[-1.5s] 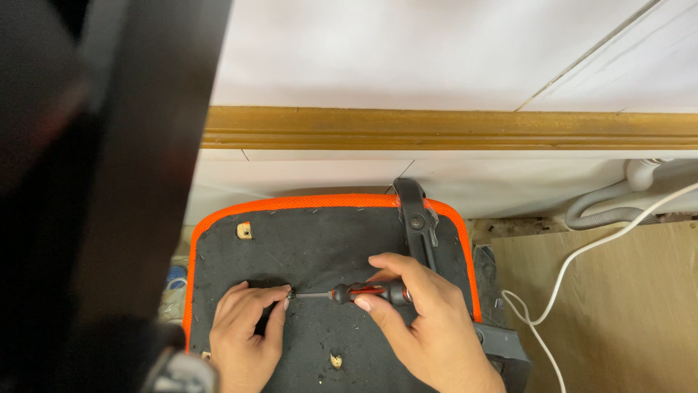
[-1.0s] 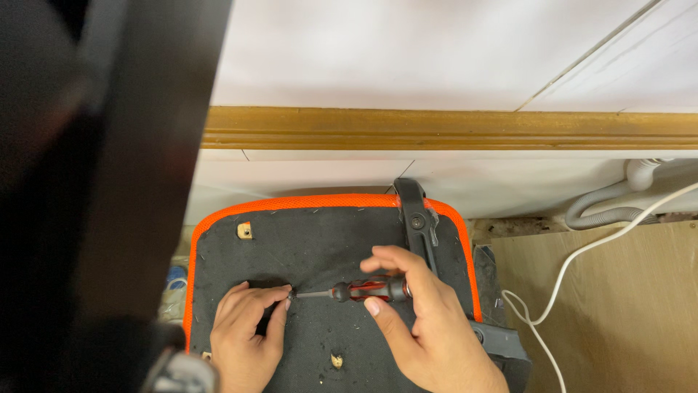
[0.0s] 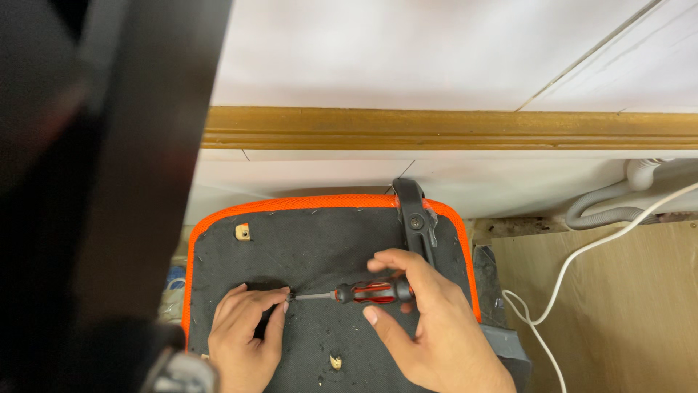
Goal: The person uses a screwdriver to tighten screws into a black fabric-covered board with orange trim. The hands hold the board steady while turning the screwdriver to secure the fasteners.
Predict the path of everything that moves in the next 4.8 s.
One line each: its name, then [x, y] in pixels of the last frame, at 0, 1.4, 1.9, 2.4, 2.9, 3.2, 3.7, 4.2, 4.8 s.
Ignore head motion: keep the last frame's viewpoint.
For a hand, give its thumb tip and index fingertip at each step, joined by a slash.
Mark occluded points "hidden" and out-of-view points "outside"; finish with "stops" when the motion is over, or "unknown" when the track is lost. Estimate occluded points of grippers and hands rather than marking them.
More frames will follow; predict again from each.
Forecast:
red and black screwdriver: [354, 294] [354, 291] [352, 292] [351, 289] [349, 297] [348, 302] [346, 303] [344, 311] [348, 308]
right hand: [371, 308]/[377, 261] [369, 298]/[378, 269] [364, 295]/[375, 272] [365, 297]/[371, 264] [356, 301]/[371, 263] [354, 311]/[370, 277] [360, 324]/[362, 285] [348, 332]/[349, 299] [350, 329]/[361, 296]

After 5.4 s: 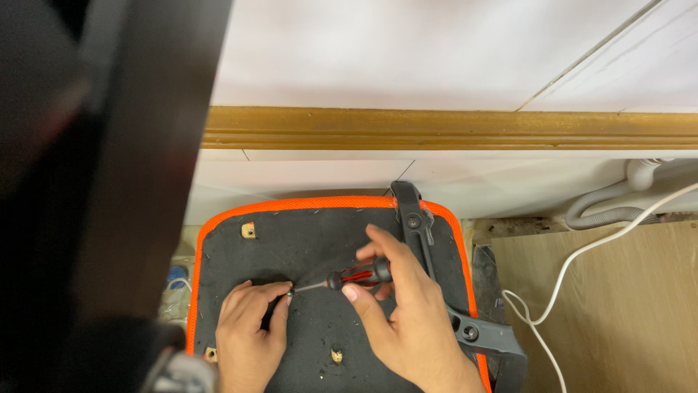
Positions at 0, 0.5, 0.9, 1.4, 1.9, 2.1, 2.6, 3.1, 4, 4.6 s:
right hand: [351, 292]/[370, 237] [348, 281]/[357, 238] [332, 283]/[358, 262] [345, 286]/[359, 252] [349, 286]/[352, 251] [333, 283]/[346, 259] [326, 286]/[340, 249] [338, 284]/[354, 270] [339, 279]/[353, 257] [338, 284]/[349, 259]

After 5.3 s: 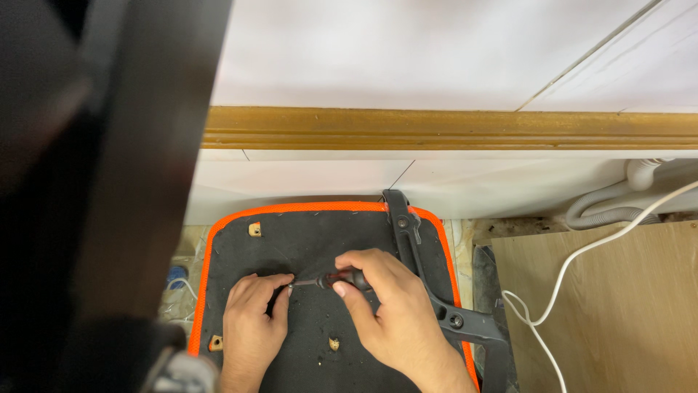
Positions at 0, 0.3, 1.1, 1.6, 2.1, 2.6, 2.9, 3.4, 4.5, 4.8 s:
red and black screwdriver: [335, 278] [335, 276] [336, 276] [337, 275] [336, 274] [337, 273] [340, 272] [338, 272] [323, 263] [323, 270]
right hand: [335, 284]/[344, 260] [339, 284]/[343, 256] [338, 280]/[349, 259] [339, 282]/[351, 250] [338, 278]/[348, 247] [343, 279]/[355, 242] [340, 275]/[355, 251] [342, 275]/[352, 242] [325, 269]/[329, 236] [326, 276]/[332, 247]

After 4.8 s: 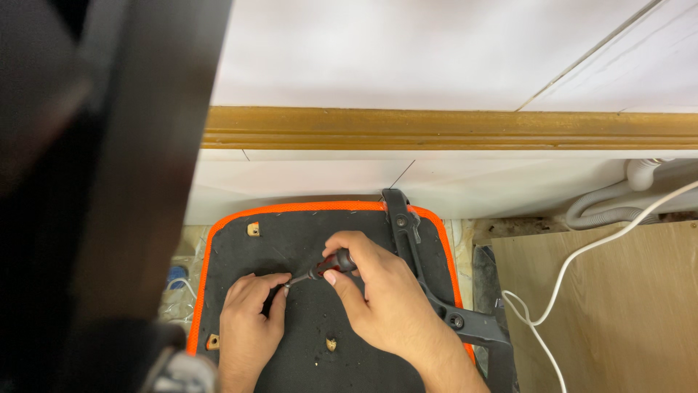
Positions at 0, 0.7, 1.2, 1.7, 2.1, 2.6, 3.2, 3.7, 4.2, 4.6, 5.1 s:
red and black screwdriver: [323, 269] [324, 275] [331, 278] [331, 283] [344, 278] [330, 287] [321, 312] [320, 288] [319, 291] [305, 289] [299, 292]
black chair seat with orange trim: [325, 301] [321, 304] [326, 301] [325, 303] [327, 301] [318, 306] [328, 269] [319, 314] [309, 314] [368, 293] [364, 293]
left hand: [285, 289]/[285, 277] [286, 288]/[287, 277] [288, 291]/[287, 278] [289, 292]/[286, 279] [289, 292]/[282, 282] [288, 300]/[282, 283] [292, 311]/[283, 287] [297, 303]/[289, 282] [291, 299]/[288, 281] [290, 298]/[285, 280] [296, 301]/[289, 282]
right hand: [326, 275]/[332, 246] [325, 286]/[332, 251] [336, 286]/[341, 256] [333, 295]/[338, 259] [350, 272]/[378, 242] [334, 293]/[347, 259] [321, 344]/[323, 296] [342, 296]/[319, 276] [337, 298]/[310, 276] [305, 301]/[304, 272] [278, 308]/[294, 272]

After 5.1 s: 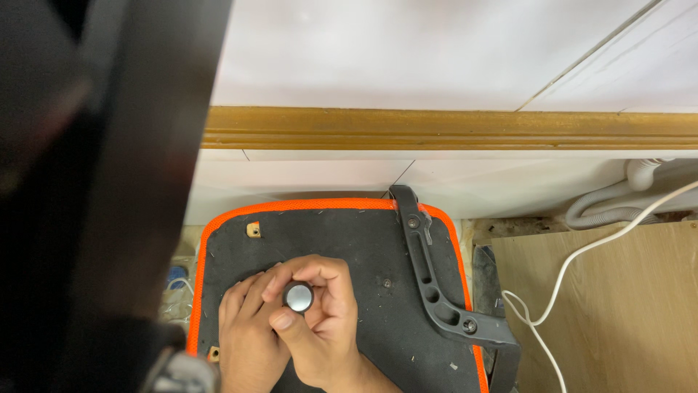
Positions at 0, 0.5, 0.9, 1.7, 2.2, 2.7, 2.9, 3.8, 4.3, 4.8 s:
red and black screwdriver: [298, 296] [284, 296] [309, 302] [316, 315] [370, 305] [364, 298] [367, 296] [368, 365] [356, 344] [343, 320]
black chair seat with orange trim: [365, 295] [354, 294] [369, 293] [358, 280] [326, 297] [324, 302] [326, 299] [330, 297] [328, 293] [326, 277]
left hand: [296, 303]/[287, 283] [291, 302]/[282, 279] [286, 305]/[283, 288] [289, 306]/[283, 293] [293, 301]/[284, 298] [292, 303]/[286, 301] [293, 305]/[286, 304] [296, 308]/[291, 297] [285, 305]/[282, 295] [294, 305]/[290, 298]
right hand: [277, 314]/[292, 276] [295, 309]/[276, 287] [305, 324]/[307, 280] [355, 310]/[293, 305] [421, 315]/[367, 287] [379, 310]/[361, 273] [394, 303]/[372, 263] [363, 364]/[344, 371] [373, 349]/[348, 358] [391, 336]/[345, 302]

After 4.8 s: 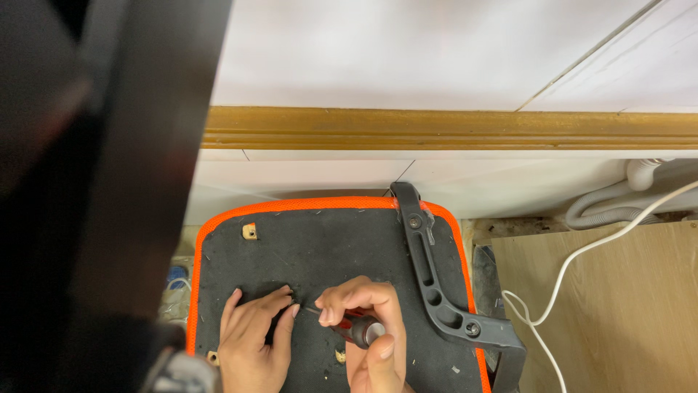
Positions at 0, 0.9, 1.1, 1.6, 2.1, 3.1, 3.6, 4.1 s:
red and black screwdriver: [342, 324] [339, 329] [338, 326] [348, 331] [356, 320] [344, 347] [340, 311] [362, 290]
small metal screw: [294, 302] [293, 302] [289, 300] [272, 297] [276, 298] [291, 297] [295, 296] [296, 295]
black chair seat with orange trim: [325, 281] [325, 281] [325, 280] [321, 295] [321, 295] [327, 289] [313, 311] [327, 308]
left hand: [293, 308]/[288, 301] [293, 306]/[284, 300] [288, 304]/[281, 298] [272, 303]/[264, 294] [276, 299]/[272, 291] [291, 303]/[285, 289] stops
right hand: [391, 340]/[345, 306] [365, 339]/[350, 315] [362, 355]/[339, 318] [365, 343]/[331, 326] [375, 320]/[333, 315] [379, 373]/[346, 343] [350, 324]/[351, 302] [380, 292]/[389, 276]

